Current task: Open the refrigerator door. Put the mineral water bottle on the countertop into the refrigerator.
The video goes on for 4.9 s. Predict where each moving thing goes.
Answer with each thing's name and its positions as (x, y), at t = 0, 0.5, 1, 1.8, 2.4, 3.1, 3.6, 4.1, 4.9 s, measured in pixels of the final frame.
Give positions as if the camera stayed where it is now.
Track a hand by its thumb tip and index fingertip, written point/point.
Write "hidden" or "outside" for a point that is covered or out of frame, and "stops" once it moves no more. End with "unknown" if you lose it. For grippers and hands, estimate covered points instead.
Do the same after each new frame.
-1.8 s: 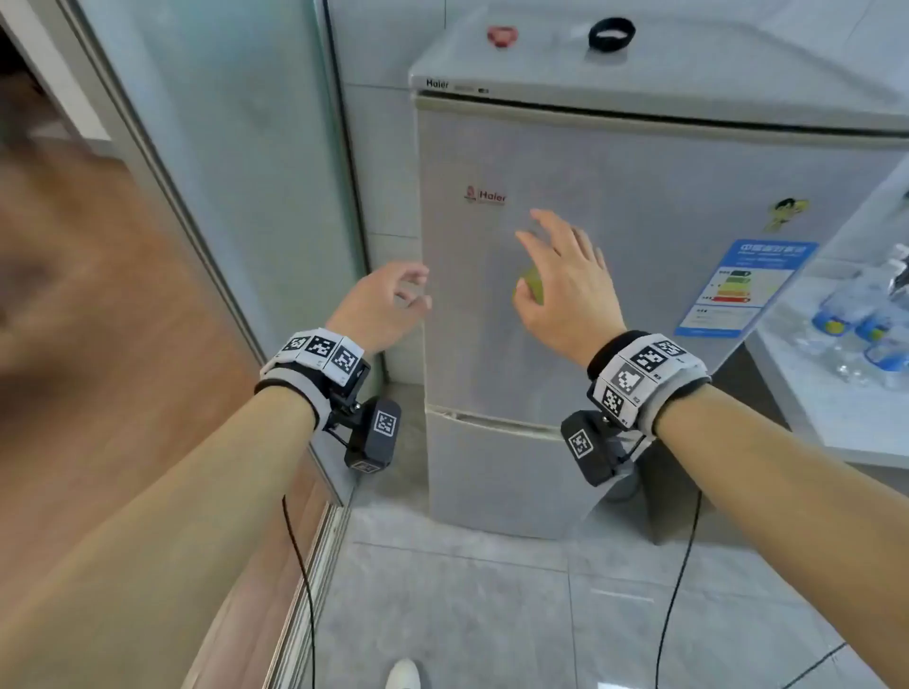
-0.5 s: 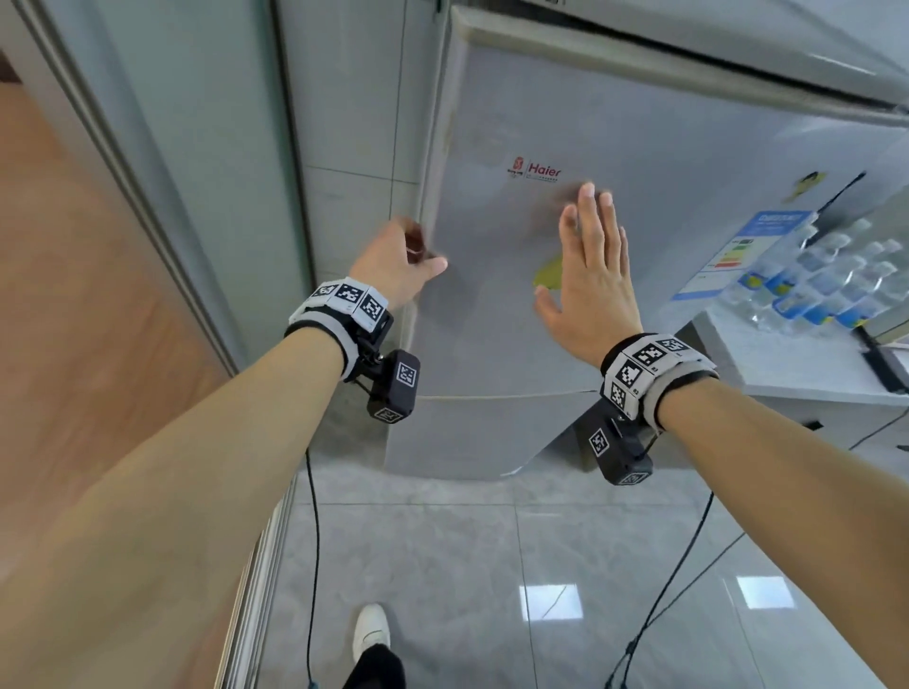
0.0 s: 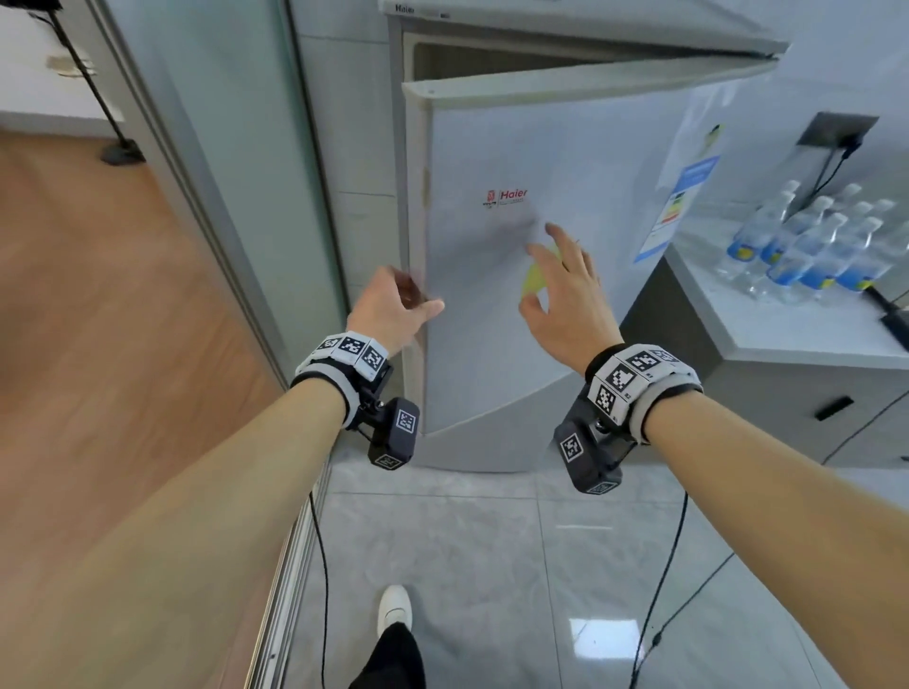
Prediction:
grey upper refrigerator door: (554, 249) (609, 301) (713, 325) (613, 392) stops
left hand: (442, 303)/(410, 289) (551, 448)/(555, 438) (779, 577)/(793, 517) outside outside outside outside (901, 289)/(890, 280) (888, 238)/(875, 219)
right hand: (530, 297)/(530, 250) (661, 411)/(656, 367) outside/(906, 482) outside outside outside outside outside (895, 260)/(892, 250)

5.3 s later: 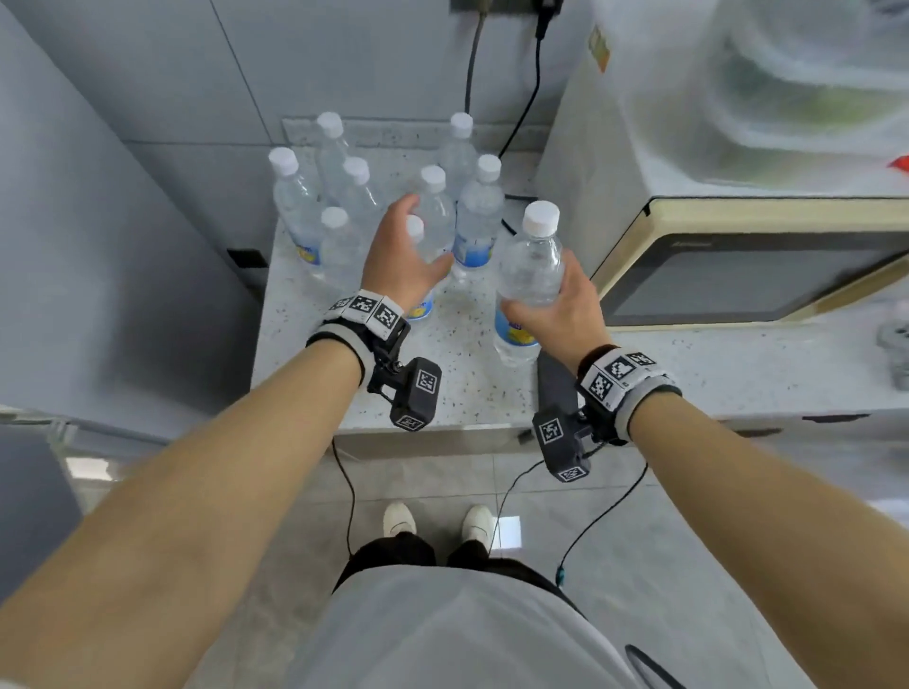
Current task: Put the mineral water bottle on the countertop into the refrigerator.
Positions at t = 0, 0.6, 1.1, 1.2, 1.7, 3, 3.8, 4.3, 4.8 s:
clear water bottle with blue label: (527, 284) (516, 311) (374, 293) (334, 317) (143, 642) outside outside outside outside
clear water bottle with blue label: (416, 273) (435, 300) (272, 340) (238, 387) outside outside outside outside outside
left hand: (452, 254)/(418, 203) (448, 327)/(433, 292) (313, 370)/(291, 339) (284, 405)/(250, 382) outside unknown
right hand: (505, 300)/(532, 268) (489, 331)/(519, 303) (365, 332)/(372, 287) (332, 362)/(333, 312) outside/(95, 655) outside outside outside outside

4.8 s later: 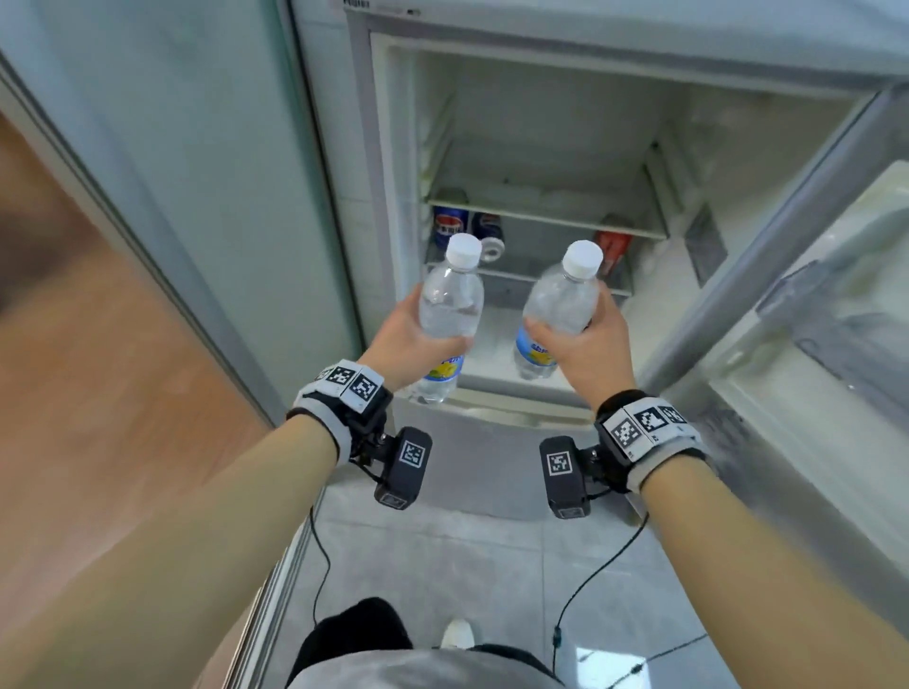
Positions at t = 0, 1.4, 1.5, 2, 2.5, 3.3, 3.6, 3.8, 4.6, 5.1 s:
clear water bottle with blue label: (557, 311) (581, 190) (577, 183) (594, 163) (579, 148) (527, 122) (525, 125) (521, 138) stops
clear water bottle with blue label: (447, 318) (504, 140) (505, 139) (496, 120) (482, 118) (483, 119) (484, 121) (481, 132) stops
left hand: (470, 338)/(456, 297) (533, 125)/(492, 113) (528, 148)/(494, 129) (504, 139)/(482, 106) (490, 140)/(468, 112) (471, 146)/(461, 126) (469, 155)/(471, 129) (474, 167)/(477, 137) (482, 271)/(507, 246) (581, 486)/(617, 481)
right hand: (528, 321)/(558, 288) (552, 184)/(566, 173) (551, 177)/(563, 167) (568, 141)/(586, 133) (560, 109)/(589, 105) (510, 119)/(543, 89) (517, 114)/(550, 94) (542, 114)/(566, 103) (562, 252)/(563, 231) (671, 535)/(666, 507)

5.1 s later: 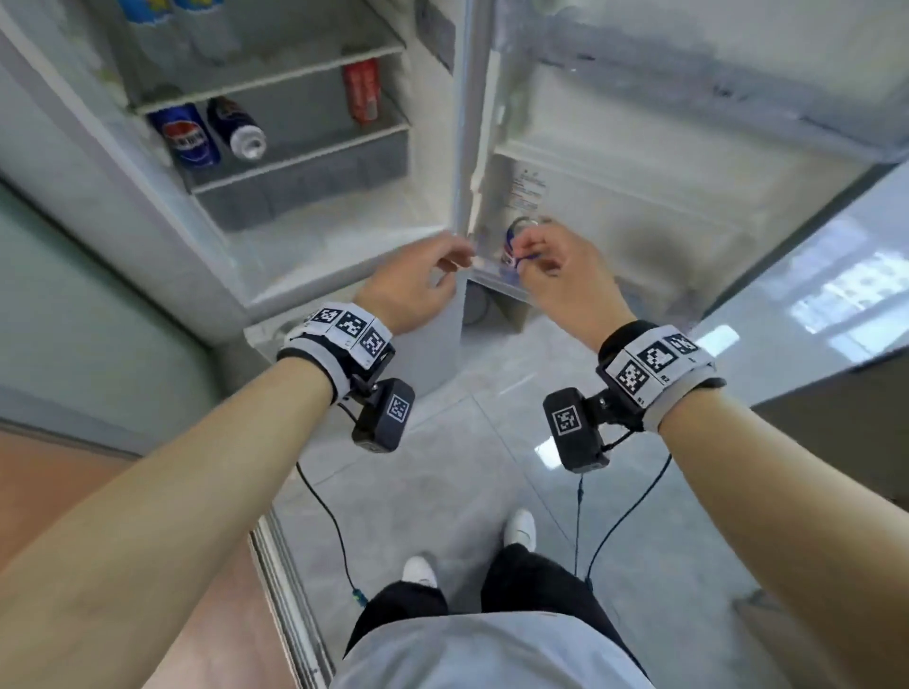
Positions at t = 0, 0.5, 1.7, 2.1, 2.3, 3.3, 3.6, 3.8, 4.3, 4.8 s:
clear water bottle with blue label: hidden hidden (614, 55) (614, 55) (614, 55) (608, 48) (619, 48) (627, 48) (633, 65) (610, 68)
left hand: (450, 276)/(473, 256) (715, 336)/(737, 328) (884, 153)/(897, 142) (792, 105)/(804, 89) (759, 85)/(761, 73) (633, 49)/(602, 50) (633, 53)/(622, 38) (644, 51)/(628, 44) (650, 71)/(637, 58) (630, 74)/(613, 64)
right hand: (524, 265)/(512, 248) (814, 343)/(797, 333) outside (868, 79)/(857, 76) (823, 49)/(811, 47) (671, 14)/(670, 16) outside outside (629, 23)/(620, 8) (627, 37)/(617, 33)

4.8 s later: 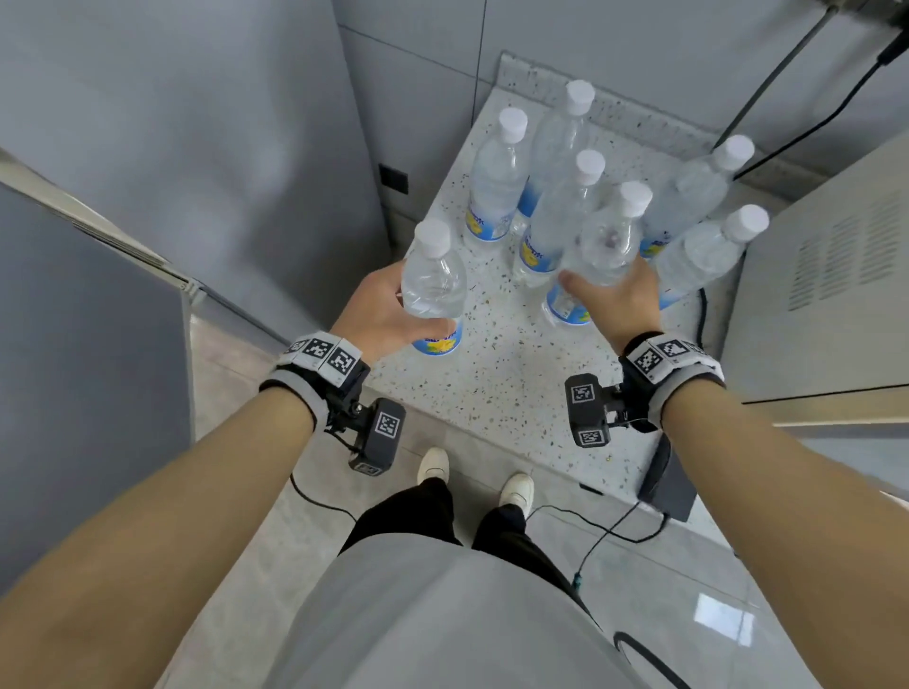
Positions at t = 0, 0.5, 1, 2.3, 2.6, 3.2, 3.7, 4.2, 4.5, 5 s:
clear water bottle with blue label: (433, 290) (375, 276) (276, 481) outside outside outside outside outside outside outside
clear water bottle with blue label: (598, 256) (530, 246) (423, 370) outside outside outside outside outside outside outside
left hand: (451, 326)/(442, 289) (400, 314)/(383, 268) (330, 507)/(277, 454) outside outside outside outside outside outside outside
right hand: (562, 273)/(585, 252) (494, 270)/(518, 238) (405, 426)/(406, 381) outside outside outside outside outside outside outside

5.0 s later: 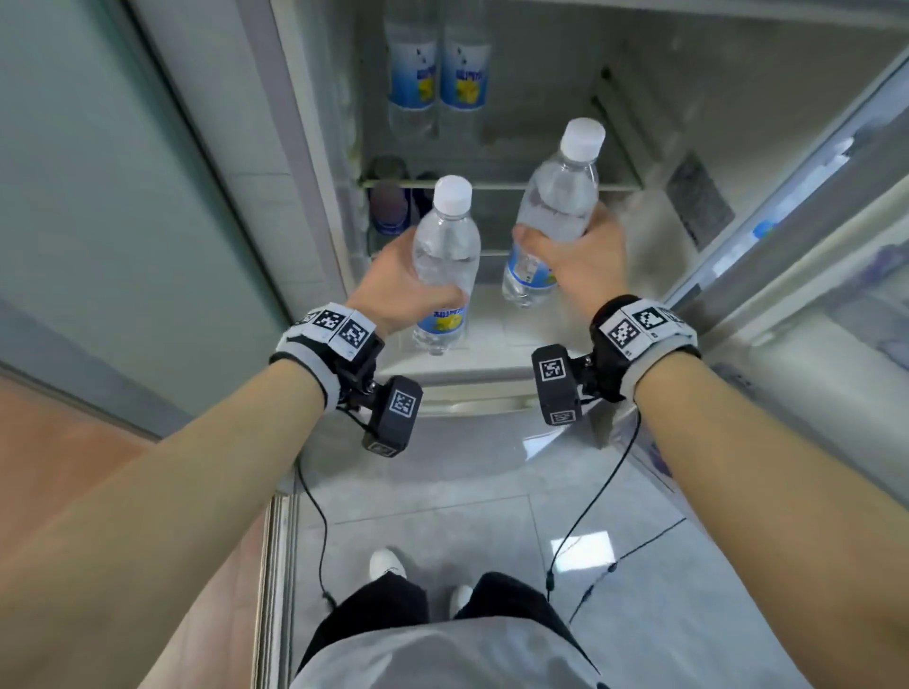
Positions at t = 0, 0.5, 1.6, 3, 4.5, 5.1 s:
clear water bottle with blue label: (445, 266) (464, 216) (467, 179) (538, 181) (563, 70) (556, 73)
clear water bottle with blue label: (552, 213) (566, 135) (512, 62) (517, 68) stops
left hand: (464, 297)/(455, 246) (485, 247)/(475, 213) (484, 200)/(463, 174) (563, 208)/(545, 171) (490, 162)/(489, 135) (509, 310)/(533, 302)
right hand: (517, 228)/(546, 207) (531, 139)/(558, 142) (494, 35)/(549, 8) (506, 228)/(514, 189) (547, 68)/(596, 46) (577, 248)/(579, 221)

